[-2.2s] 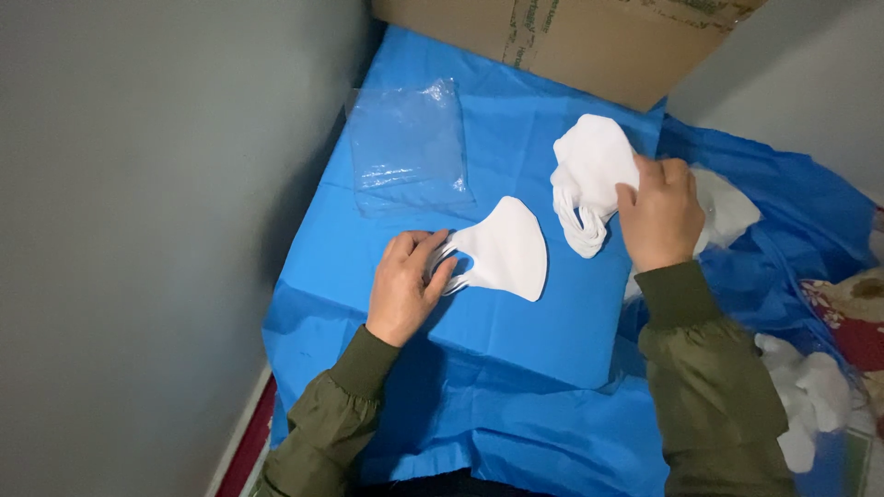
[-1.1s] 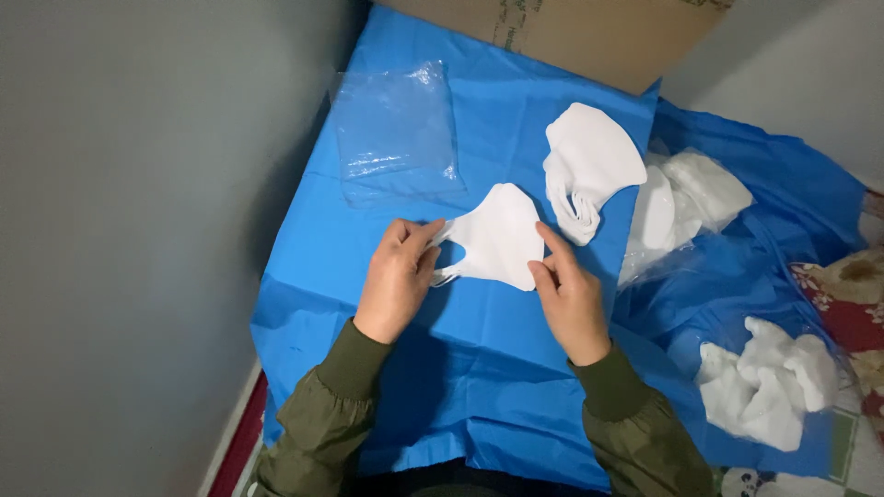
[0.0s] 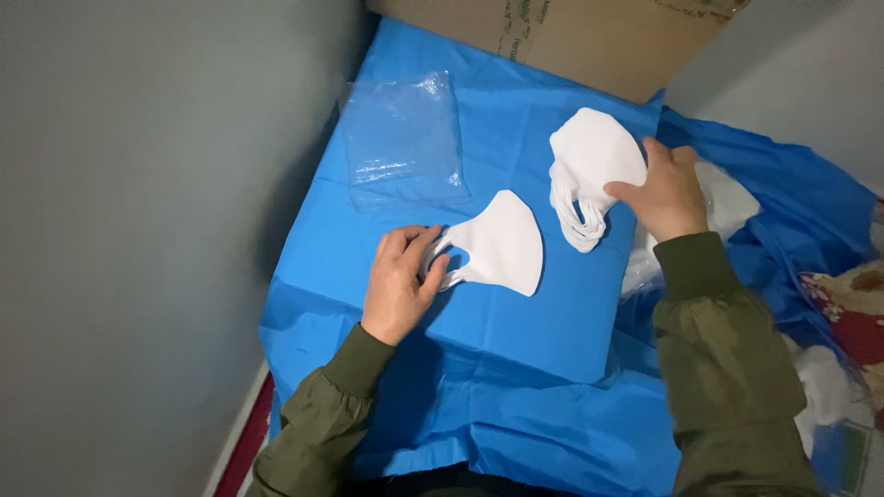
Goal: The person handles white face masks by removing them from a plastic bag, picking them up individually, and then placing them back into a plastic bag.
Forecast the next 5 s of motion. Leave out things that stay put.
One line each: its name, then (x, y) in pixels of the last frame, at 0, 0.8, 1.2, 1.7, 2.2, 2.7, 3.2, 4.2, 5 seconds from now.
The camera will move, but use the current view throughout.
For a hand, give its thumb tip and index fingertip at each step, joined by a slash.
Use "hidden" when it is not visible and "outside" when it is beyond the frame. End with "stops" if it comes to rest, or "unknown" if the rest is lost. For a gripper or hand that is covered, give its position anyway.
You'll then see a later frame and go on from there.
white face mask: (597, 156) (593, 156) (606, 152) (519, 234) (493, 245) (507, 227) (507, 227) (507, 227) hidden
white face mask: hidden hidden hidden (599, 159) (599, 159) (599, 159) (599, 159) (554, 227) (507, 239)
left hand: (444, 256)/(438, 231) (443, 256)/(437, 232) (444, 255)/(438, 230) (472, 259)/(458, 208) (446, 260)/(446, 231) (444, 254)/(437, 229) (443, 252)/(440, 230) (439, 261)/(433, 215) (443, 257)/(449, 225)
right hand: (605, 183)/(649, 143) (610, 187)/(637, 145) (634, 174)/(641, 159) (559, 269)/(579, 220) (536, 276)/(540, 243) (550, 271)/(550, 250) (613, 185)/(656, 149) (585, 266)/(589, 243) (534, 271)/(528, 245)

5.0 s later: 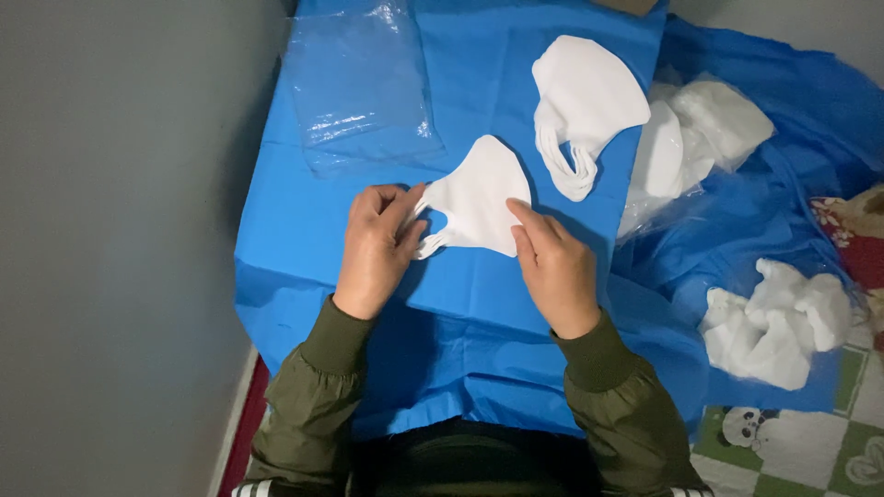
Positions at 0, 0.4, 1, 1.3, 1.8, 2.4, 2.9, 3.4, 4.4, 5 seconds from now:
white face mask: (590, 92) (590, 92) (585, 87) (583, 86) (528, 160) (484, 197) (480, 201) (482, 208) (482, 208) hidden
white face mask: hidden hidden hidden hidden (590, 95) (590, 95) (590, 95) (590, 95) (563, 141) (487, 197)
left hand: (419, 219)/(421, 184) (418, 214)/(417, 187) (415, 215)/(415, 189) (414, 213)/(413, 189) (426, 234)/(390, 167) (412, 214)/(414, 185) (410, 216)/(419, 191) (417, 212)/(414, 187) (406, 221)/(388, 168) (416, 215)/(415, 182)
right hand: (518, 227)/(511, 199) (523, 226)/(521, 198) (599, 122)/(643, 73) (603, 122)/(640, 74) (587, 186)/(582, 174) (532, 220)/(530, 184) (520, 228)/(510, 202) (605, 129)/(623, 94) (608, 162)/(609, 152) (534, 215)/(539, 177)

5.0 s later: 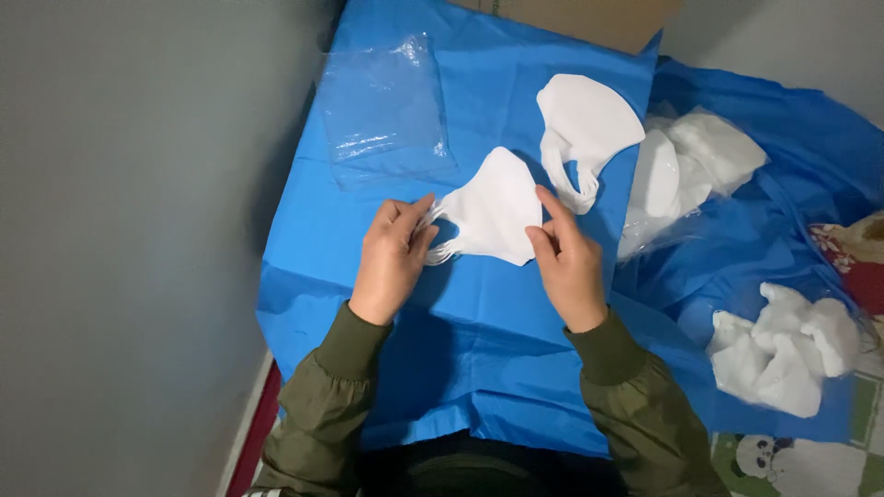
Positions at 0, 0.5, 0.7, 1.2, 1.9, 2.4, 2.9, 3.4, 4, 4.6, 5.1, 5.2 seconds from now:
white face mask: (590, 121) (590, 121) (590, 121) (590, 121) (583, 127) (501, 201) (490, 212) (493, 211) (493, 211) (493, 211) hidden hidden
white face mask: hidden hidden hidden hidden hidden (588, 123) (588, 123) (588, 123) (581, 119) (585, 127) (509, 202) (502, 204)
left hand: (429, 227)/(429, 196) (416, 230)/(429, 201) (426, 229)/(429, 199) (434, 227)/(424, 195) (439, 226)/(424, 196) (455, 233)/(432, 176) (436, 227)/(435, 195) (437, 225)/(431, 195) (434, 220)/(429, 194) (433, 223)/(424, 190) (442, 226)/(421, 176) (431, 220)/(421, 181)
right hand: (538, 228)/(542, 193) (522, 235)/(515, 210) (548, 213)/(543, 192) (596, 135)/(635, 84) (621, 131)/(621, 126) (547, 226)/(550, 193) (528, 228)/(525, 195) (550, 199)/(551, 175) (598, 130)/(633, 90) (618, 136)/(625, 130) (556, 226)/(566, 183) (549, 223)/(555, 186)

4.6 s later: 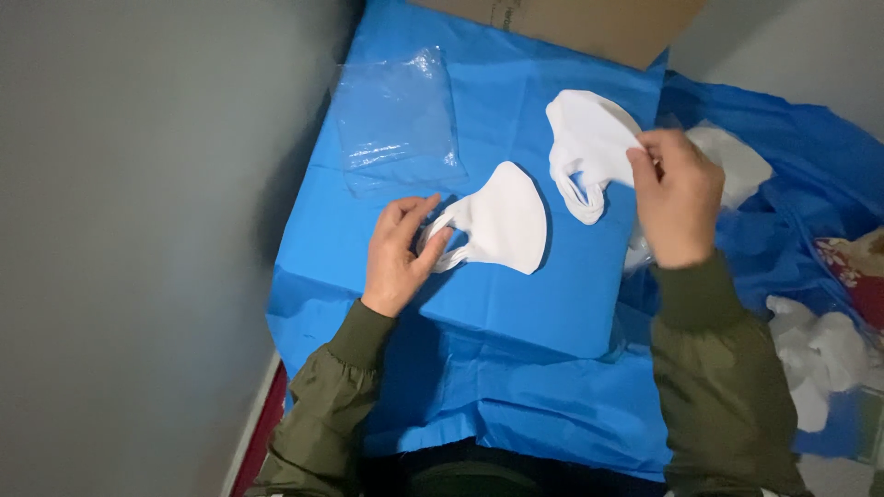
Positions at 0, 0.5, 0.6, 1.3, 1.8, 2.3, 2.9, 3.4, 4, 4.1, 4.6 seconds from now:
white face mask: (598, 139) (522, 212) (515, 213) (501, 219) (503, 221) (503, 221) (503, 221) hidden hidden hidden hidden
white face mask: hidden (598, 133) (598, 133) (598, 133) (598, 133) (592, 129) (588, 179) (526, 213) (510, 211) (508, 214) (503, 219)
right hand: (630, 149)/(638, 143) (568, 236)/(579, 194) (560, 233)/(567, 197) (538, 238)/(530, 217) (616, 162)/(632, 132) (606, 153)/(639, 116) (619, 220)/(619, 208) (557, 249)/(570, 211) (551, 237)/(560, 200) (548, 238)/(554, 202) (541, 243)/(531, 218)

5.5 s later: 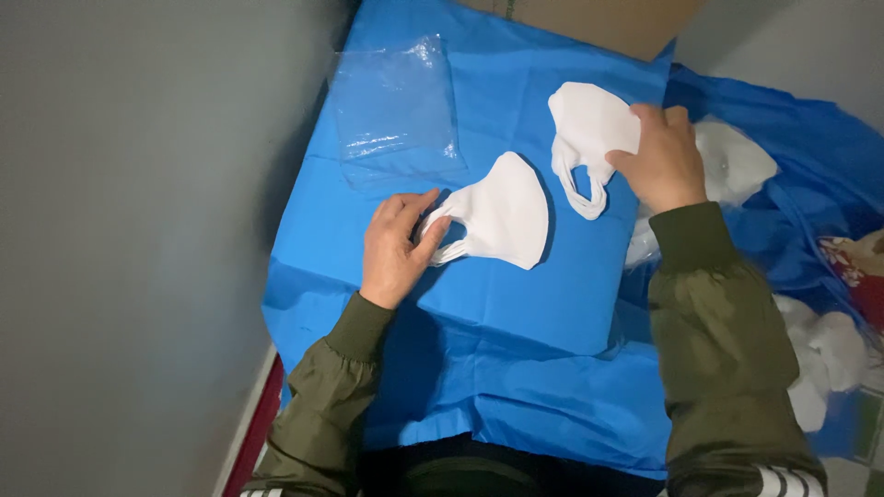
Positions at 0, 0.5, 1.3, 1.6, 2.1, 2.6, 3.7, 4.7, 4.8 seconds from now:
white face mask: (595, 126) (596, 120) (606, 122) (606, 122) (605, 126) (603, 125) (508, 211) stops
right hand: (611, 153)/(639, 108) (610, 156)/(641, 99) (642, 128)/(645, 103) (646, 130)/(650, 113) (645, 135)/(652, 112) (648, 135)/(649, 124) (549, 230)/(540, 202) (620, 150)/(664, 109) (614, 152)/(658, 117)

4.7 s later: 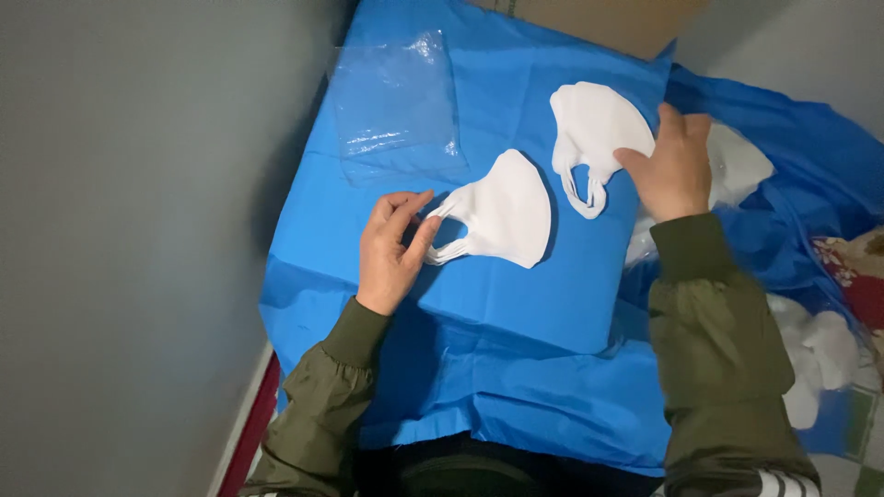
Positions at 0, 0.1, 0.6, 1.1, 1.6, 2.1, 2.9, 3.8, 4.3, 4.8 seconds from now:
white face mask: (604, 128) (604, 128) (601, 126) (543, 204) (509, 210) (504, 211) (507, 213) hidden hidden hidden
white face mask: hidden hidden hidden (602, 128) (602, 128) (602, 128) (596, 128) (559, 184) (509, 208) (504, 210)
left hand: (436, 218)/(431, 192) (435, 218)/(431, 194) (435, 220)/(430, 193) (483, 235)/(465, 172) (447, 222)/(447, 193) (436, 222)/(442, 200) (432, 219)/(426, 192) (474, 243)/(440, 165) (443, 210)/(451, 184) (434, 220)/(446, 201)
right hand: (620, 150)/(665, 109) (614, 152)/(658, 118) (637, 143)/(645, 144) (580, 242)/(589, 210) (551, 237)/(555, 203) (548, 238)/(532, 213) (613, 150)/(638, 111) (612, 214)/(619, 185) (553, 234)/(557, 196) (541, 234)/(527, 208)

